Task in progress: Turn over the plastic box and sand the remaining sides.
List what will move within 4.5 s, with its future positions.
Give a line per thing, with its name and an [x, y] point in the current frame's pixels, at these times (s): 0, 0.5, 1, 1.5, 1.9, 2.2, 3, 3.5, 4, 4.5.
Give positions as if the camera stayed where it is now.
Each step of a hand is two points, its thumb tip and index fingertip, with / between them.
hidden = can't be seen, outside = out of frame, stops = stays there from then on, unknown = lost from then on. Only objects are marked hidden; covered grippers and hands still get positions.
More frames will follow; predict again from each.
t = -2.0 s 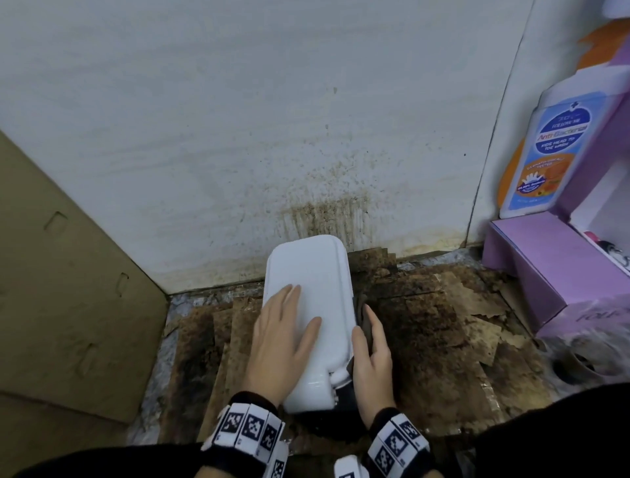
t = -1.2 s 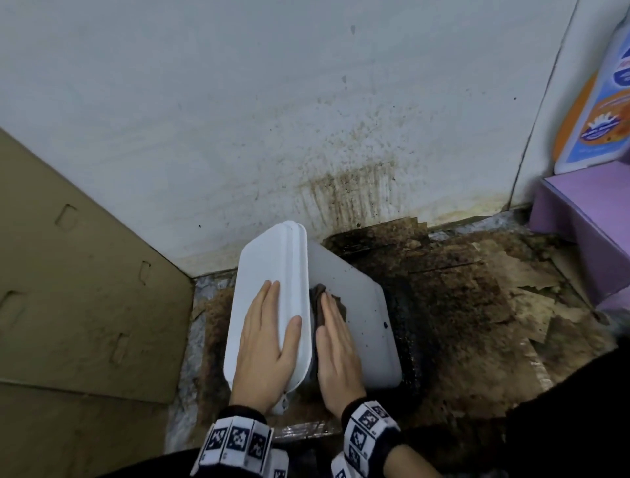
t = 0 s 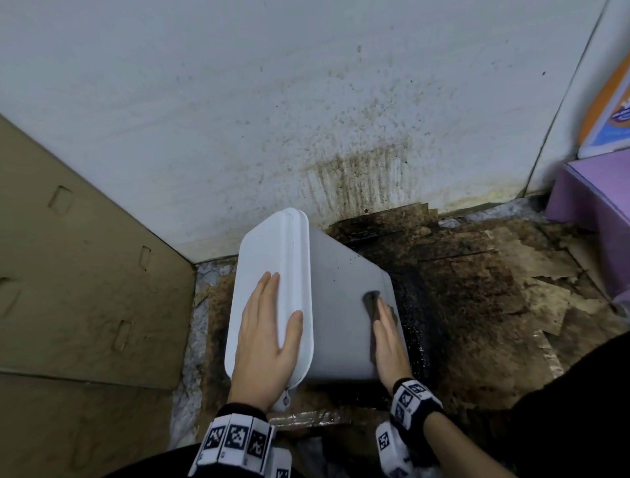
dark folded sandpaper: [377, 315] [329, 281] [380, 298] [328, 255] [366, 272] [372, 272] [375, 286] [329, 276] [376, 317] [373, 327]
right hand: [377, 320]/[377, 297] [328, 290]/[329, 261] [380, 299]/[384, 282] [317, 261]/[323, 235] [364, 270]/[370, 258] [370, 269]/[376, 259] [374, 283]/[379, 270] [328, 291]/[328, 260] [375, 320]/[376, 297] [381, 339]/[379, 315]

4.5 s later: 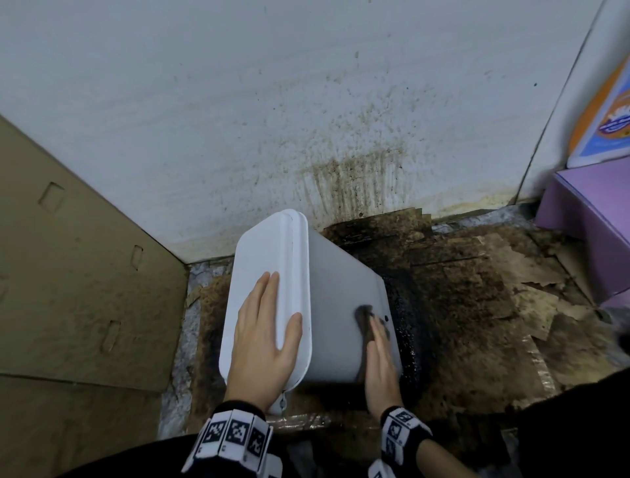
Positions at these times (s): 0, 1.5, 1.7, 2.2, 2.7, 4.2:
dark folded sandpaper: [366, 330] [328, 314] [361, 328] [335, 313] [382, 337] [336, 316]
left hand: [294, 314]/[274, 274] [301, 312]/[280, 272] [296, 315]/[276, 273] [304, 311]/[283, 270] stops
right hand: [374, 342]/[372, 318] [327, 343]/[327, 306] [367, 340]/[364, 316] [337, 331]/[337, 298] [384, 342]/[386, 322] [347, 336]/[343, 305]

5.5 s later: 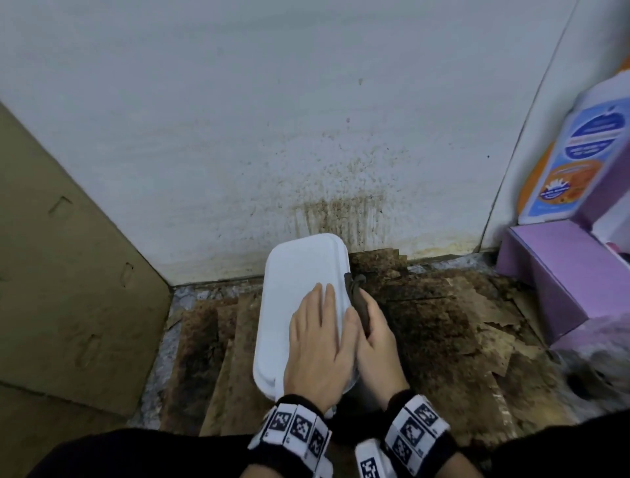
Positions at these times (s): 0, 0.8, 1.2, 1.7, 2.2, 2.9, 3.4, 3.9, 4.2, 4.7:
white lidded plastic box: [305, 317] [337, 322] [349, 322] [345, 326] [333, 322] [355, 331] [349, 331] [348, 324] [347, 324] [318, 321]
dark folded sandpaper: [356, 296] [394, 314] [400, 328] [406, 296] [400, 251] [453, 312] [433, 279] [450, 308] [444, 299] [417, 291]
left hand: [350, 318]/[329, 281] [331, 327]/[297, 329] [327, 324]/[302, 309] [314, 320]/[292, 313] [309, 347]/[278, 344] [294, 317]/[280, 296] [291, 323]/[260, 339] [281, 297]/[268, 294] [280, 298]/[240, 288] [397, 284]/[381, 252]
right hand: [351, 309]/[357, 284] [357, 321]/[393, 291] [354, 331]/[406, 316] [403, 301]/[413, 286] [386, 251]/[403, 241] [428, 302]/[460, 303] [417, 274]/[425, 266] [441, 299]/[445, 292] [442, 300]/[444, 296] [412, 290]/[406, 283]

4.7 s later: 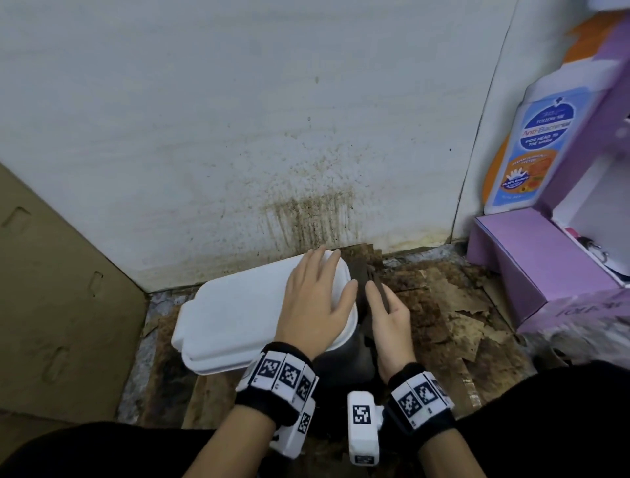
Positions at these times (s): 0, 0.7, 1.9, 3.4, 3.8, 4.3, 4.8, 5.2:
white lidded plastic box: [276, 320] [247, 319] [237, 321] stops
dark folded sandpaper: [372, 286] [286, 267] [299, 296] [259, 273] [312, 296] [264, 284] [302, 304] [283, 284]
left hand: [350, 280]/[337, 249] [273, 278]/[268, 249] [243, 286]/[244, 256] stops
right hand: [368, 284]/[361, 278] [288, 286]/[291, 264] [313, 314]/[310, 291] [267, 286]/[267, 263] [323, 299]/[320, 294] [268, 309]/[270, 278] [305, 325]/[310, 301] [296, 294]/[291, 277]

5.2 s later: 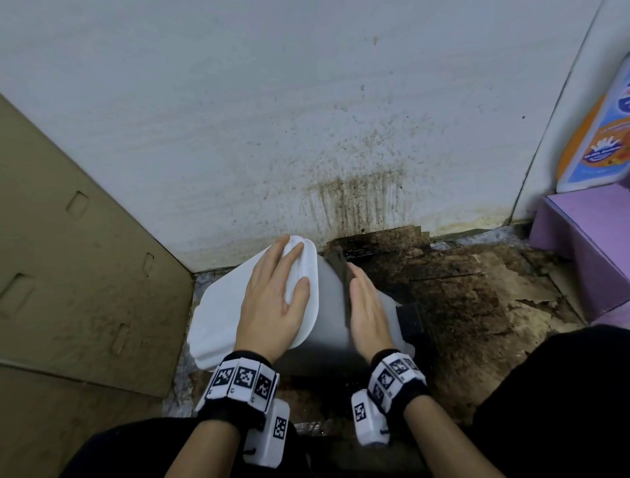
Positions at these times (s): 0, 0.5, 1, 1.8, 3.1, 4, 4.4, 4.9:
white lidded plastic box: [297, 311] [298, 311] [298, 310] [296, 308] [365, 311] [361, 312] stops
dark folded sandpaper: [340, 270] [341, 264] [372, 286] [389, 268] [375, 263] [414, 259] [304, 272] [413, 261]
left hand: [303, 278]/[303, 245] [310, 278]/[310, 245] [309, 277]/[309, 243] [358, 270]/[351, 237] [319, 361]/[274, 270] [317, 354]/[275, 270] [316, 345]/[258, 270] [319, 354]/[265, 272]
right hand: [355, 281]/[346, 263] [355, 272]/[344, 259] [378, 299]/[378, 282] [397, 274]/[397, 259] [360, 288]/[370, 261] [413, 284]/[424, 257] [287, 299]/[299, 268] [419, 282]/[427, 255]

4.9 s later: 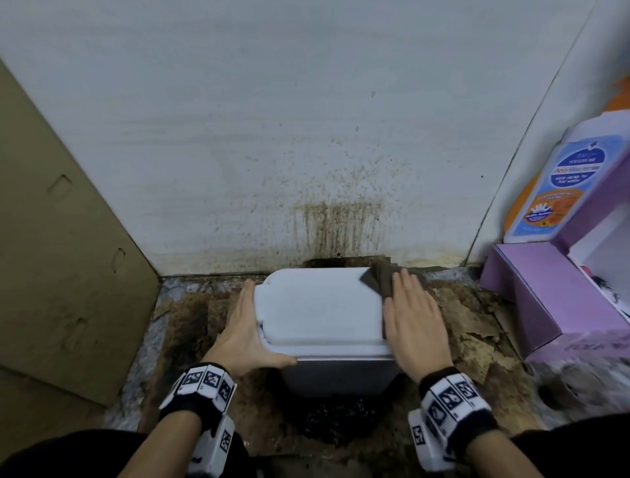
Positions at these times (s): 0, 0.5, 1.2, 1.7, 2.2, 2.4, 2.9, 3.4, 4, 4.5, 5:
dark folded sandpaper: [388, 281] [300, 280] [383, 283] [291, 283] [378, 283] [399, 283] [419, 288] [420, 327] [409, 292] [404, 337] [384, 308]
left hand: [296, 357]/[252, 276] [292, 349]/[248, 276] [293, 358]/[251, 276] [281, 325]/[244, 277] [295, 357]/[248, 279] [296, 358]/[253, 284] [291, 311]/[257, 282] [295, 287]/[268, 254] [320, 308]/[284, 316] [312, 292]/[289, 294] [321, 316]/[290, 311]
right hand: [392, 299]/[399, 277] [283, 302]/[295, 277] [384, 306]/[392, 284] [269, 303]/[288, 286] [380, 304]/[390, 283] [401, 298]/[415, 278] [423, 292]/[426, 283] [420, 331]/[432, 320] [414, 279]/[403, 277] [416, 343]/[415, 332] [390, 306]/[384, 296]

